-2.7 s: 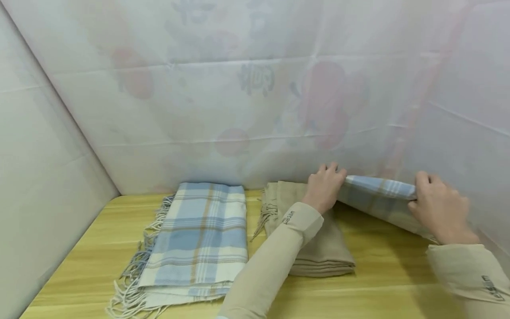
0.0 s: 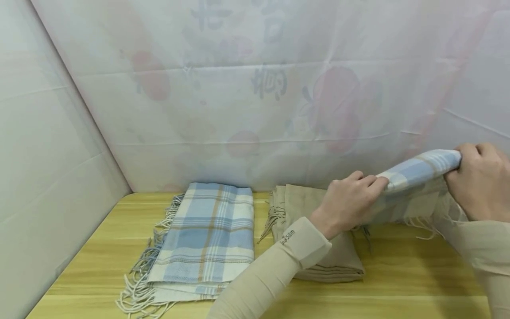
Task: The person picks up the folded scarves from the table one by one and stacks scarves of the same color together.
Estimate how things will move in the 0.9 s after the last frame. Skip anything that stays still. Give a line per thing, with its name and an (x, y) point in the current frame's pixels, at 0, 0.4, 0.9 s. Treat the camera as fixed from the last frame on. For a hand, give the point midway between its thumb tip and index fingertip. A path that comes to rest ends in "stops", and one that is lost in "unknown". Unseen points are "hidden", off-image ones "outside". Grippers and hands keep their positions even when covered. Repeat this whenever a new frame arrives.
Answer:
blue and white plaid scarf: (411, 188) (406, 183) (405, 177)
right hand: (475, 158) (469, 146) (460, 131)

